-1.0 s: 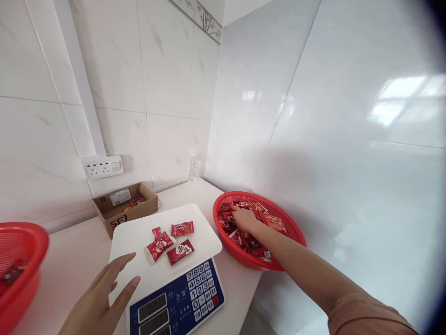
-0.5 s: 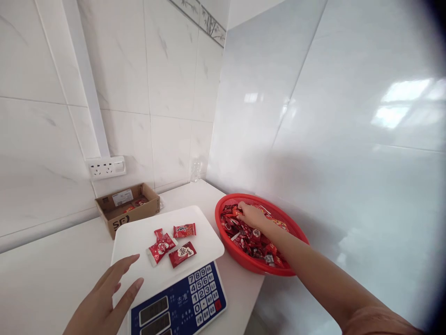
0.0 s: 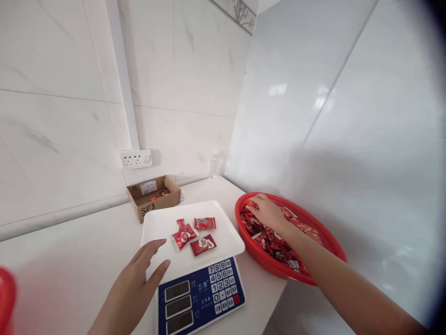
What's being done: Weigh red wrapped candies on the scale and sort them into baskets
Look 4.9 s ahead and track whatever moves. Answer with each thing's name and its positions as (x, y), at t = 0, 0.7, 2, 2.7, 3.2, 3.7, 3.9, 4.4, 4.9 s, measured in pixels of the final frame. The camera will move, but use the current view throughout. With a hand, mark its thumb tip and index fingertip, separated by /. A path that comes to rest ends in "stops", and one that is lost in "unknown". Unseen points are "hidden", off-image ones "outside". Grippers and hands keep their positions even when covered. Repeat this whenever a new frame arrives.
red candy packet with white ends: (183, 236) (183, 236) (195, 233) (120, 248) (94, 242) stops
tiny red candy: (180, 223) (180, 223) (180, 223) (180, 223) (180, 223) (172, 221) (167, 220) (75, 255) (75, 255)
dark red packet with white label: (203, 245) (203, 245) (203, 245) (203, 245) (203, 245) (203, 245) (203, 245) (205, 245) (161, 225)
small orange-red candy: (252, 205) hidden (202, 232) stops
red plastic basket: hidden outside outside outside (35, 290) (62, 257) stops
left hand: (163, 256)/(163, 242) (163, 260)/(165, 243) (189, 244)/(189, 229) (111, 259)/(105, 238) unknown
right hand: (247, 206)/(247, 205) (193, 247)/(186, 235) (262, 253)/(256, 243) stops

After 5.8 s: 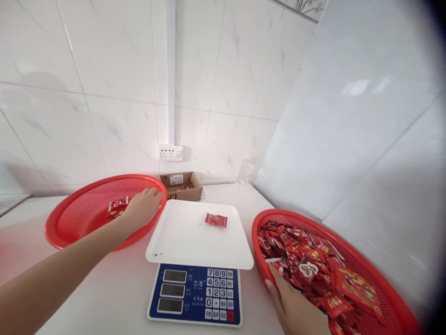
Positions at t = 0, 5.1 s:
right hand: (273, 281)/(268, 264) (286, 242)/(287, 244)

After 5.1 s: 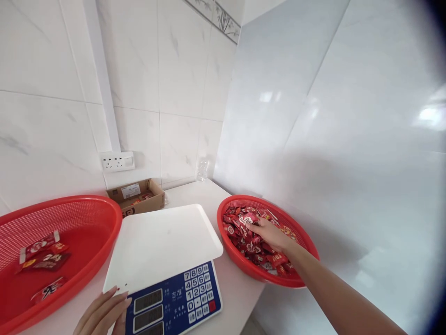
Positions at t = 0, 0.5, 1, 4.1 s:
maroon candy packet: (248, 220) (205, 209) (142, 230) (142, 230)
maroon candy packet: hidden (204, 224) (175, 235) (168, 241)
right hand: (244, 223)/(245, 224) (201, 213)/(202, 215) (175, 231)/(174, 219) (238, 210)/(236, 204)

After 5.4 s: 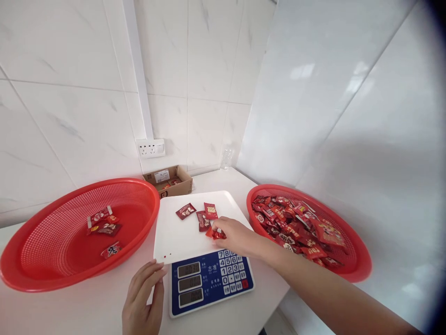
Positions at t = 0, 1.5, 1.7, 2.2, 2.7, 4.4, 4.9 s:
maroon candy packet: (203, 221) (203, 221) (203, 221) (203, 221) (207, 225) (212, 229) (212, 229)
large orange-red snack packet: (330, 232) (300, 201) (203, 220) (183, 231) stops
left hand: (158, 279)/(168, 272) (157, 274)/(160, 264) stops
right hand: (216, 242)/(214, 238) (302, 208)/(297, 203) (213, 224)/(202, 213) (204, 238)/(196, 226) (208, 230)/(206, 216) unknown

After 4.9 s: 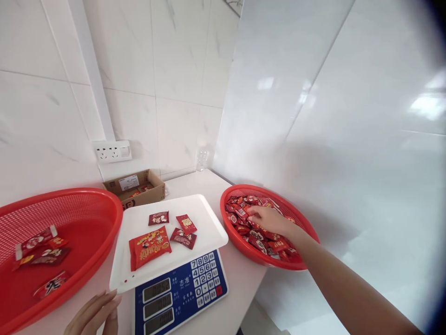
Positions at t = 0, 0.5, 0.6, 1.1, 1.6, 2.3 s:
small orange-red candy: hidden (246, 204) (233, 205) (171, 227) stops
right hand: (251, 216)/(245, 214) (247, 209)/(244, 200) (231, 211)/(230, 202) (192, 230)/(186, 220) (250, 243)/(246, 236) (244, 242)/(240, 236)

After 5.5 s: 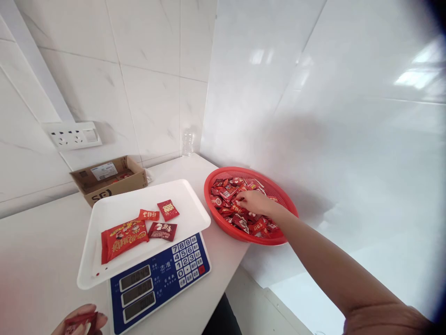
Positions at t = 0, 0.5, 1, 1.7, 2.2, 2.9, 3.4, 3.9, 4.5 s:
red polka-dot candy: hidden (234, 194) (192, 193) (143, 203) (143, 203) (143, 203) (143, 203) (142, 202) (151, 209)
right hand: (239, 203)/(237, 203) (232, 194)/(233, 194) (199, 184)/(197, 183) (169, 220)/(167, 215) (170, 233)/(167, 232) (172, 211)/(167, 208) (170, 215)/(161, 209) (133, 220)/(132, 208) (167, 215)/(162, 216)

